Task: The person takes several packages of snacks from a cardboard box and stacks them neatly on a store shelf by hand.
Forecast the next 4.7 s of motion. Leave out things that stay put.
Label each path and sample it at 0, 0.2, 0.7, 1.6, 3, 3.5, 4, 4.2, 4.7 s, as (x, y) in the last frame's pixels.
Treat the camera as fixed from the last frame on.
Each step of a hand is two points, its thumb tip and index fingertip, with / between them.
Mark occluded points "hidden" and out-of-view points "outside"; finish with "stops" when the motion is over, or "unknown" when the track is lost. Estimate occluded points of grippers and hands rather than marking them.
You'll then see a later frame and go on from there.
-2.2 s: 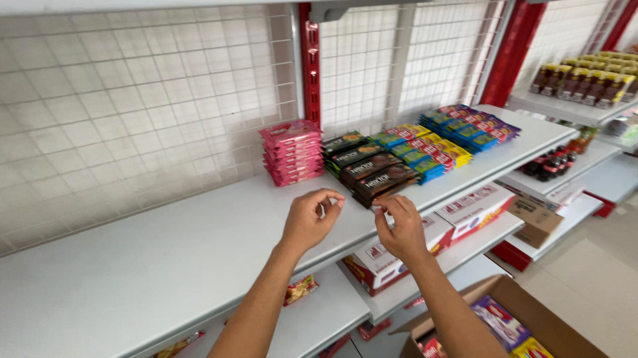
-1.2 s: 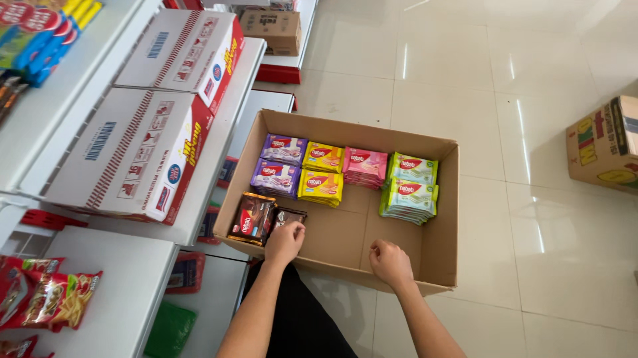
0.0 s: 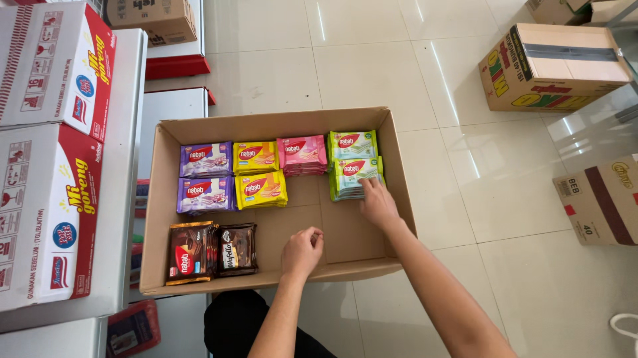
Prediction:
green Nabati wafer pack: (357, 172) (357, 172) (354, 177) (227, 237) hidden hidden hidden outside hidden
left hand: (320, 238)/(321, 237) (317, 236)/(319, 234) (315, 230)/(317, 227) (186, 259)/(200, 250) unknown
right hand: (362, 199)/(360, 182) (372, 185)/(363, 160) (362, 193)/(357, 165) (259, 212)/(252, 203) unknown

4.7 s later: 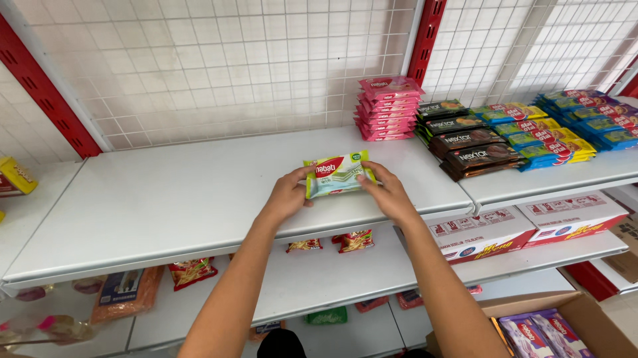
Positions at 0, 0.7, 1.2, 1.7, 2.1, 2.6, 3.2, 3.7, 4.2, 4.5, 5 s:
green Nabati wafer pack: (338, 174) (328, 143) (333, 140) (333, 138) (333, 138) (333, 138) (333, 138) (333, 138) hidden hidden hidden
left hand: (305, 187)/(316, 170) (322, 154)/(311, 143) (317, 163)/(319, 151) (322, 159)/(315, 149) (322, 158)/(315, 147) (321, 155)/(314, 146) (352, 158)/(354, 154) (568, 334)/(576, 331) outside outside outside
right hand: (357, 177)/(360, 163) (345, 156)/(352, 142) (347, 162)/(348, 148) (350, 161)/(353, 149) (349, 161)/(353, 152) (349, 156)/(350, 150) (398, 174)/(396, 173) outside/(573, 353) outside outside outside

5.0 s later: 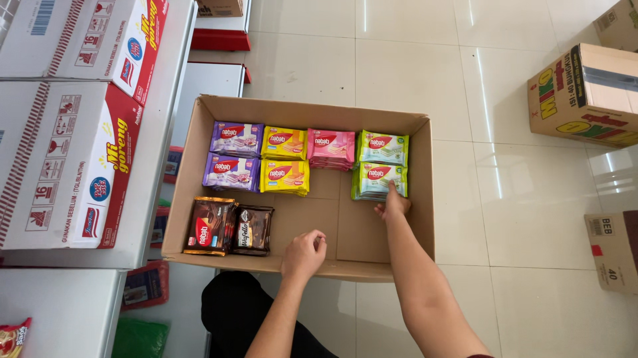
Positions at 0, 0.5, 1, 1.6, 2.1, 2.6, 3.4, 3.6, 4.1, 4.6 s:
green Nabati wafer pack: (383, 179) (380, 183) (348, 195) (289, 224) (265, 233) (258, 220) (251, 244) (255, 238) (230, 239) outside
left hand: (321, 242)/(324, 240) (322, 242)/(324, 241) (309, 232)/(304, 222) (250, 230)/(267, 235) (218, 245)/(233, 236) (213, 251)/(222, 231) (219, 268)/(212, 244) (225, 266)/(208, 279) (203, 289)/(160, 238) outside
right hand: (390, 179)/(400, 197) (379, 187)/(382, 202) (349, 202)/(353, 209) (321, 211)/(313, 213) (299, 225)/(298, 216) (292, 226)/(289, 223) (276, 248)/(282, 229) (282, 250)/(298, 225) (264, 246)/(269, 213) (95, 304)/(64, 271)

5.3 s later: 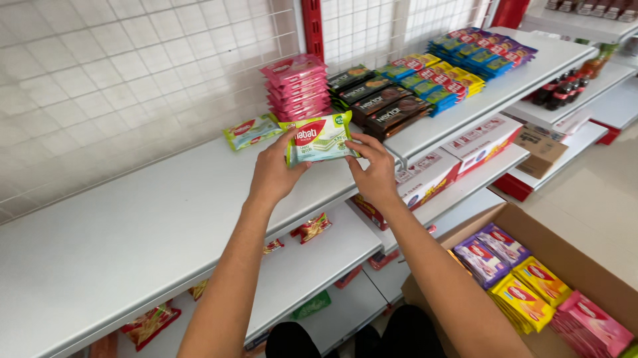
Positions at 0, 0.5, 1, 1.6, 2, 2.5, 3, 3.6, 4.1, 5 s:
green Nabati wafer pack: (319, 139) (247, 124) (245, 126) stops
left hand: (309, 165)/(296, 129) (242, 143)/(228, 120) (240, 138)/(229, 128) (241, 149)/(231, 128) (237, 147)/(229, 134) (265, 130)/(266, 126) (485, 220)/(491, 217) outside outside (598, 356)/(568, 338)
right hand: (350, 155)/(346, 140) (275, 131)/(268, 123) (269, 123)/(267, 127) (279, 130)/(269, 126) (279, 132)/(270, 126) (322, 155)/(315, 154) (484, 250)/(479, 243) outside outside outside

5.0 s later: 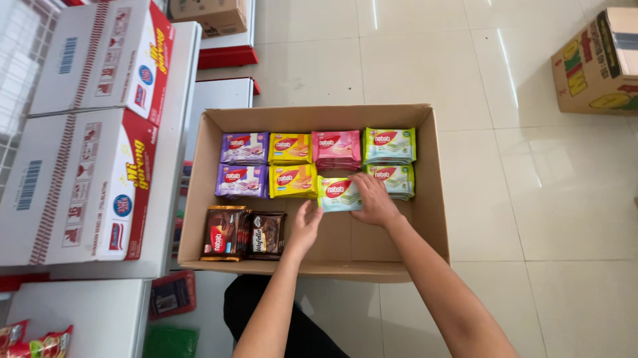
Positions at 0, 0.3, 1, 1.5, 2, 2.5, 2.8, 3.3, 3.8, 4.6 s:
green Nabati wafer pack: (341, 193) (280, 215) (10, 344) outside outside outside outside outside outside outside
left hand: (324, 207)/(310, 202) (254, 216)/(270, 215) outside outside outside outside outside outside outside unknown
right hand: (353, 214)/(349, 179) (293, 240)/(287, 192) (64, 285)/(49, 284) outside outside outside outside outside outside outside

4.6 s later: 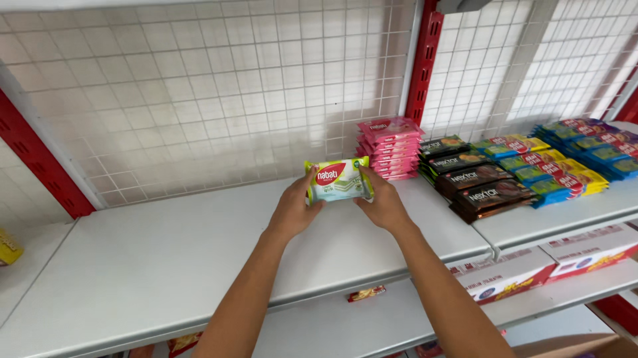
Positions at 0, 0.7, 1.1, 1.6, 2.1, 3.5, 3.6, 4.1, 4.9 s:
green Nabati wafer pack: (338, 180) (327, 166) (330, 165) stops
left hand: (322, 202)/(313, 167) (316, 179)/(309, 162) (316, 189)/(311, 171) (316, 190)/(312, 171) (339, 183)/(338, 174) outside outside outside (540, 347)/(558, 354)
right hand: (357, 200)/(360, 166) (349, 180)/(347, 170) (353, 186)/(347, 173) (358, 188)/(350, 171) (382, 206)/(378, 204) outside outside outside outside

